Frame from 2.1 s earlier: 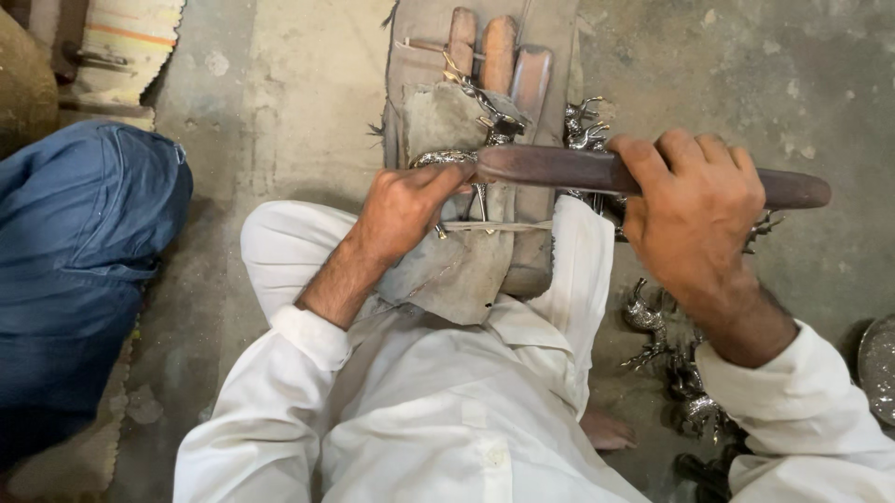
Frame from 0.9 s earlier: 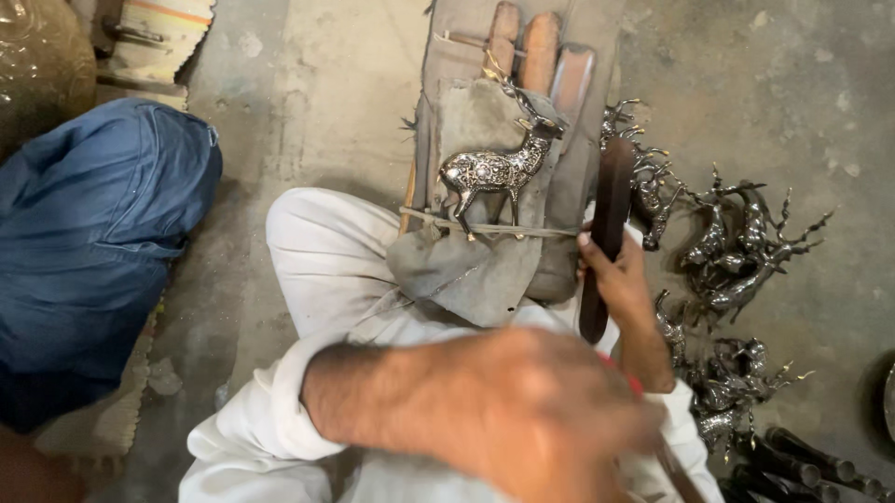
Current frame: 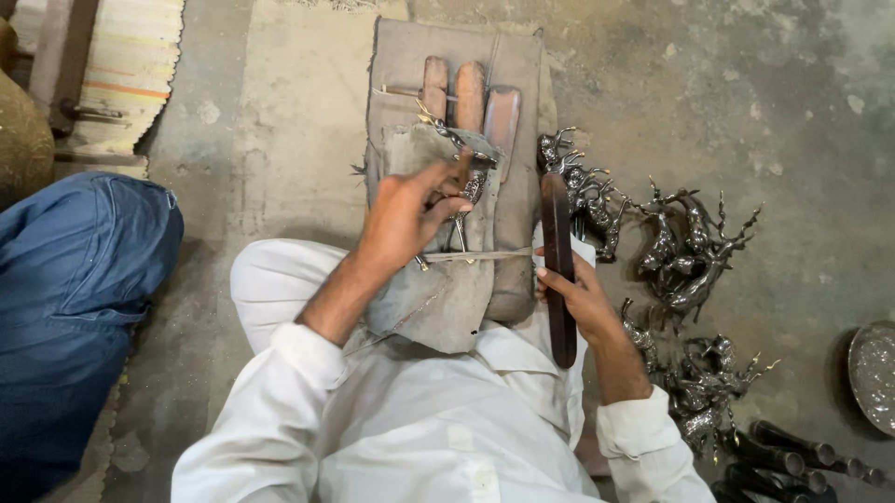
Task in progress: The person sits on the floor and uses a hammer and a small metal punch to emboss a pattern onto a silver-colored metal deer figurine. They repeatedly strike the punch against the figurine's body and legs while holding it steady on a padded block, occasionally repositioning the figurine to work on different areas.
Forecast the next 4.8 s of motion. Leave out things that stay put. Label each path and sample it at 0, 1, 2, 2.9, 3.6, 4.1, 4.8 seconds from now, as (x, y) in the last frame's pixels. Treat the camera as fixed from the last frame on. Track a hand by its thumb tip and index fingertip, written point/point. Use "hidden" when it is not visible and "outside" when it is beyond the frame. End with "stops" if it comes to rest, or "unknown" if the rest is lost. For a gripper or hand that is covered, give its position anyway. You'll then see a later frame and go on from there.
dark wooden mallet stick: (558, 270) (609, 201) (624, 204) (611, 210) (620, 213) (602, 210) (617, 210)
small metal punch: (459, 170) (481, 195) (482, 198) (466, 210) (459, 216) (463, 217) (467, 213)
left hand: (467, 202)/(457, 177) (465, 210)/(469, 192) (448, 214)/(469, 194) (442, 221)/(463, 200) (435, 220)/(456, 201) (428, 224)/(455, 203) (424, 226)/(459, 197)
right hand: (539, 270)/(537, 256) (606, 217)/(608, 172) (612, 219)/(612, 183) (608, 222)/(604, 191) (606, 218)/(604, 190) (602, 211)/(597, 188) (603, 214)/(602, 182)

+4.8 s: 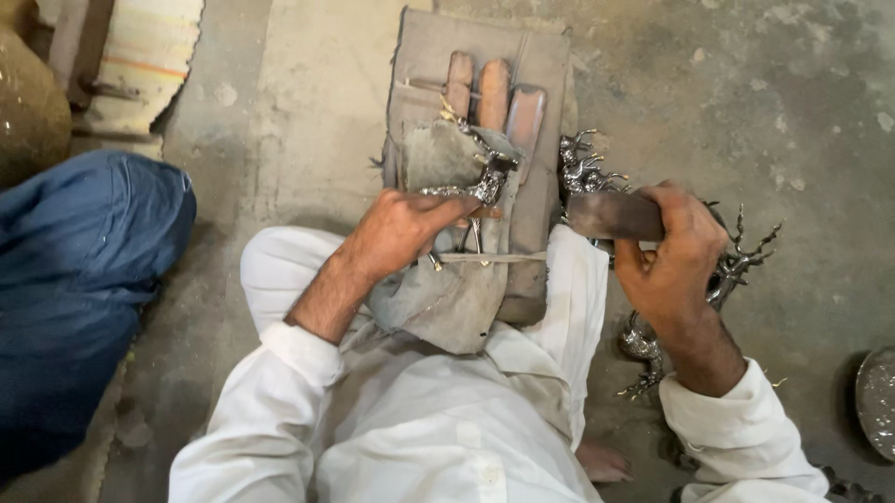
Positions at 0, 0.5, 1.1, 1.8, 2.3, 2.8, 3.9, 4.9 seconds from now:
dark wooden mallet stick: (636, 219) (618, 307) hidden hidden (601, 393) hidden (591, 372) (636, 281)
small metal punch: (482, 212) (311, 232) (410, 236) (445, 312) (438, 359) (444, 290) (425, 230) (502, 224)
silver deer figurine: (471, 190) (471, 190) (471, 190) (486, 225) (462, 267) (471, 262) (487, 271) (487, 271)
thin grey strap: (475, 258) (475, 258) (473, 260) (433, 298) (446, 350) (459, 310) (480, 307) (480, 307)
left hand: (437, 223)/(475, 196) (325, 237)/(325, 238) (440, 261)/(416, 240) (450, 320)/(448, 295) (441, 355)/(446, 343) (469, 328)/(448, 271) (441, 259)/(437, 228) (503, 254)/(494, 218)
right hand: (622, 223)/(625, 190) (595, 275)/(601, 281) (549, 241)/(564, 218) (473, 226)/(497, 190) (443, 275)/(455, 235) (479, 280)/(460, 239) (568, 358)/(601, 341) (620, 289)/(607, 278)

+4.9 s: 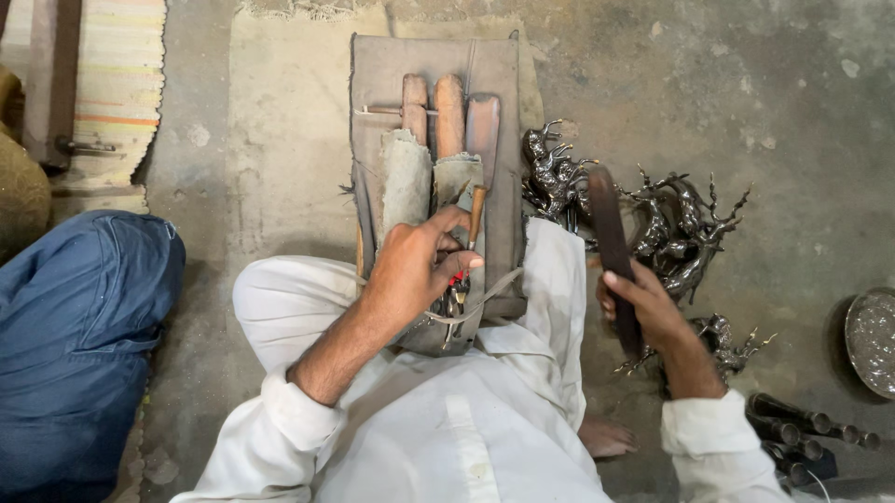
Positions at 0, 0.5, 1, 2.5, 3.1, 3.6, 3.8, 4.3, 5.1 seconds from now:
dark wooden mallet stick: (615, 263) (587, 181) (601, 193) (636, 208) (471, 268) (548, 234) (561, 227) (628, 169) (613, 216)
small metal punch: (474, 231) (476, 233) (480, 240) (476, 257) (387, 241) (479, 239) (486, 242) (484, 248) (489, 259)
thin grey strap: (454, 319) (454, 319) (454, 319) (454, 319) (446, 315) (471, 307) stops
left hand: (479, 259)/(466, 225) (481, 265)/(467, 237) (483, 268)/(469, 240) (477, 279)/(464, 256) (412, 267)/(398, 249) (484, 266)/(472, 236) (489, 268)/(475, 236) (487, 274)/(473, 243) (488, 285)/(476, 258)
right hand: (601, 273)/(588, 263) (601, 205)/(600, 175) (611, 206)/(611, 178) (636, 225)/(615, 193) (458, 324)/(476, 278) (535, 276)/(529, 252) (552, 261)/(560, 236) (601, 213)/(618, 188) (617, 233)/(606, 196)

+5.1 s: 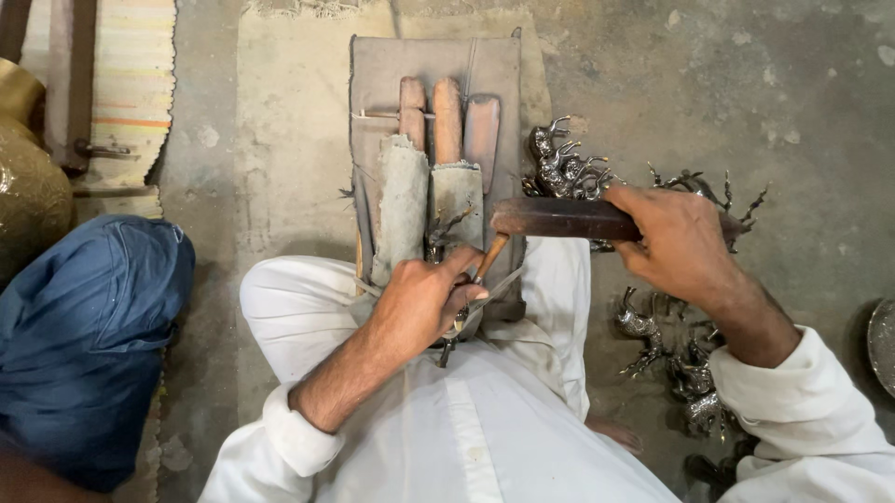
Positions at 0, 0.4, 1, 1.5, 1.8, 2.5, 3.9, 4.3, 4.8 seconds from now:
dark wooden mallet stick: (615, 221) (618, 204) (628, 222) (630, 226) (589, 244) (626, 243) (603, 366) (618, 237) (646, 216)
small metal punch: (487, 264) (487, 270) (486, 275) (483, 280) (468, 276) (480, 298) (437, 269) (466, 280) (472, 287)
left hand: (485, 290)/(474, 262) (485, 296)/(476, 269) (487, 299)/(474, 272) (479, 304)/(471, 281) (474, 301)/(460, 272) (473, 314)/(470, 298) (453, 302)/(443, 280) (474, 304)/(461, 274) (475, 310)/(465, 288)
right hand: (620, 237)/(609, 200) (618, 233)/(625, 204) (629, 236)/(628, 201) (628, 243)/(624, 206) (589, 270)/(593, 239) (632, 252)/(615, 221) (577, 327)/(578, 329) (589, 258)/(603, 238) (632, 223)/(615, 199)

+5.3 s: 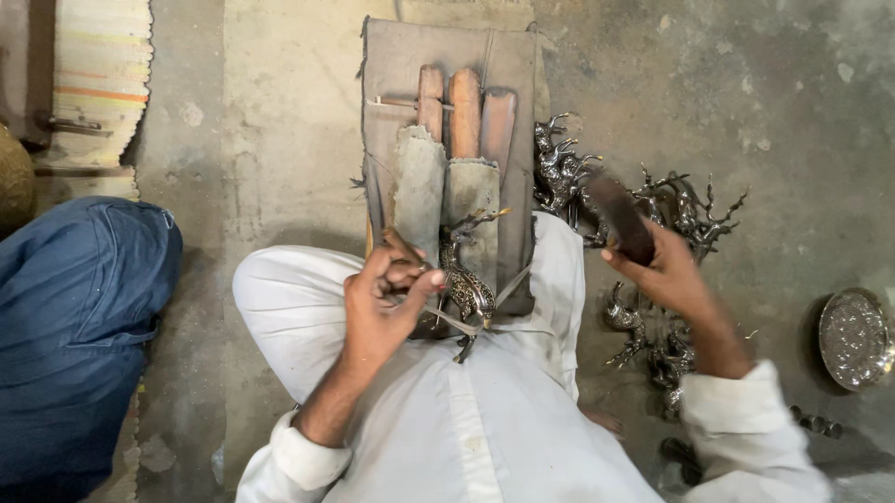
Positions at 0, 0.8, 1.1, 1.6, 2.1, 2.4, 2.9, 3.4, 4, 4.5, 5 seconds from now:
dark wooden mallet stick: (625, 228) (602, 311) (591, 350) (591, 350) (591, 350) (591, 350) (591, 350) hidden hidden hidden hidden
small metal punch: (411, 256) (438, 324) (439, 324) (428, 325) (393, 288) (374, 268) (362, 235) (377, 230) (389, 222) (399, 278) (404, 259)
silver deer figurine: (467, 288) (467, 288) (462, 289) (489, 217) (445, 224) (446, 227) (449, 229) (450, 227) (448, 230) (449, 232) (455, 227)
thin grey strap: (466, 330) (452, 321) (405, 295) (442, 317) (445, 287) (439, 287) (433, 257) (429, 253) (429, 244) (429, 249) (437, 239)
left hand: (434, 276)/(420, 262) (459, 350)/(445, 309) (461, 349)/(447, 309) (433, 329)/(434, 315) (405, 294)/(403, 279) (406, 281)/(384, 266) (403, 247)/(380, 253) (406, 247)/(396, 236) (413, 242)/(402, 217) (407, 257)/(398, 250) (417, 241)/(405, 241)
right hand: (593, 250)/(606, 240) (489, 293)/(495, 251) (457, 296)/(456, 258) (492, 233)/(504, 187) (467, 245)/(486, 198) (473, 290)/(492, 230) (466, 264)/(478, 222) (464, 258)/(476, 221) (462, 251)/(473, 214) (464, 253)/(474, 216) (464, 240)/(480, 202)

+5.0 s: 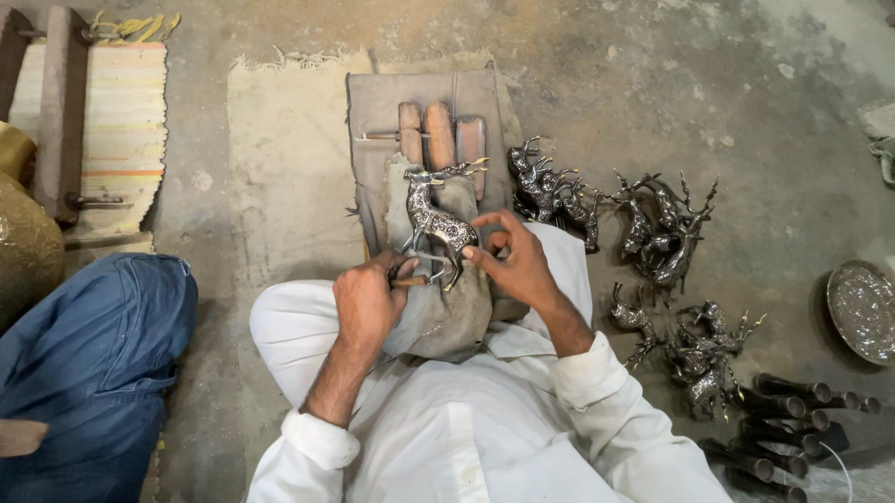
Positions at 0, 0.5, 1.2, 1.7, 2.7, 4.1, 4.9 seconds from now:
dark wooden mallet stick: hidden hidden (595, 366) (613, 287) (614, 209) (618, 191) (617, 195)
small metal punch: (406, 282) (391, 277) (410, 222) (485, 212) (491, 227) (477, 231) (469, 239)
thin grey strap: (434, 258) (440, 259) (470, 262) stops
left hand: (416, 263)/(404, 265) (401, 273)/(386, 260) (431, 246)/(422, 224) (488, 235)/(481, 206) (486, 244)/(477, 226) (464, 247)/(469, 232) (459, 254)/(469, 234)
right hand: (458, 255)/(469, 219) (474, 255)/(478, 216) (567, 360)/(574, 345) (595, 295)/(592, 289) (612, 228)/(609, 198) (615, 210)/(608, 181) (621, 208)/(603, 184)

